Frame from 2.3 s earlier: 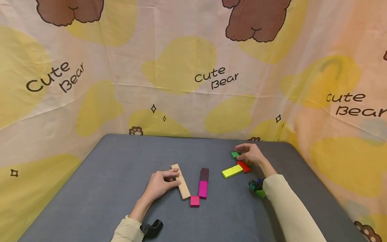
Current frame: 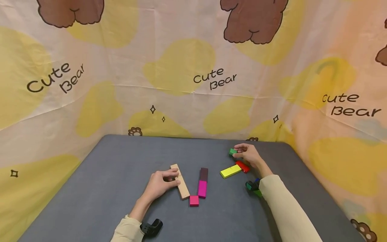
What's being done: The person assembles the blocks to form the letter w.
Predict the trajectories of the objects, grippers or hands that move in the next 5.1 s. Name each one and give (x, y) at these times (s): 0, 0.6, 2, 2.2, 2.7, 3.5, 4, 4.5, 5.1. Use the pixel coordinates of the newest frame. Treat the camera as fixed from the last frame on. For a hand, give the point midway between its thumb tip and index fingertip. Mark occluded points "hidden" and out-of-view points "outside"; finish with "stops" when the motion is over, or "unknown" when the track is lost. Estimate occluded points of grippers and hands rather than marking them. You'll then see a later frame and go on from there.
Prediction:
small dark green square block: (233, 152) (219, 156) (211, 165) stops
right hand: (232, 152) (218, 156) (211, 165) (211, 165) (211, 165) (211, 166) (211, 166) (211, 166) (217, 161)

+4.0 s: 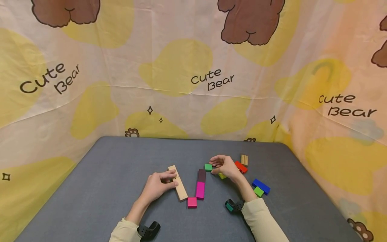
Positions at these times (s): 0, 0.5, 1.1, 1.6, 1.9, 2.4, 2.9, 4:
red studded block: (241, 167) (241, 167) (241, 167) (241, 167) (241, 167) (241, 168) (242, 168) (230, 164)
right hand: (209, 167) (209, 167) (215, 162) (237, 166) (239, 169) (238, 169) (240, 168) (228, 165)

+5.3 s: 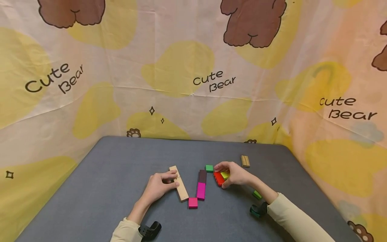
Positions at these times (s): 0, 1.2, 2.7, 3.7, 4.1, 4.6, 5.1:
right hand: (216, 178) (216, 176) (225, 168) (244, 158) stops

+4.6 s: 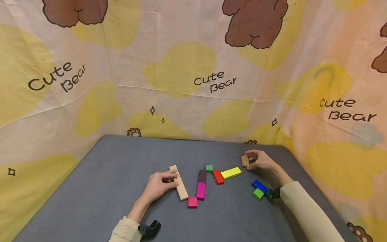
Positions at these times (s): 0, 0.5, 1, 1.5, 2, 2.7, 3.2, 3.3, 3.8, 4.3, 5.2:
short grooved wooden block: (245, 161) (245, 161) (245, 161) (247, 160) (244, 157) (241, 161) (234, 175) (233, 178) (230, 189) (228, 192) (227, 191)
right hand: (244, 160) (244, 161) (245, 161) (247, 159) (243, 157) (240, 162) (233, 175) (232, 178) (228, 189) stops

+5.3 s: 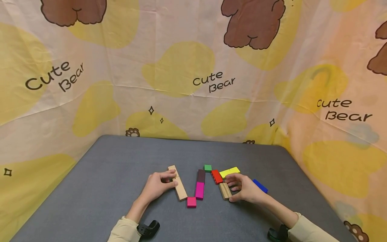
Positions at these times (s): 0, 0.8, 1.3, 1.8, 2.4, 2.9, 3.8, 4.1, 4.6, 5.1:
right hand: (225, 189) (224, 188) (224, 188) (223, 187) (222, 187) (223, 188) (249, 184) (255, 191) stops

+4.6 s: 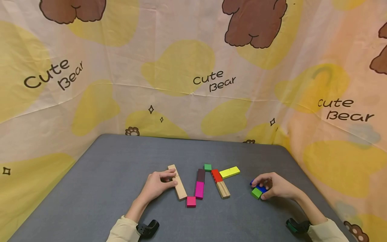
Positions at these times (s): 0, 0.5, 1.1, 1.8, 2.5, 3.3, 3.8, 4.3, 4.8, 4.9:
lime green square block: (257, 193) (256, 193) (246, 194) (236, 194) (235, 199) stops
right hand: (255, 192) (255, 193) (244, 193) (235, 194) (233, 199) (232, 201) (231, 200) (231, 200) (238, 177) (238, 173)

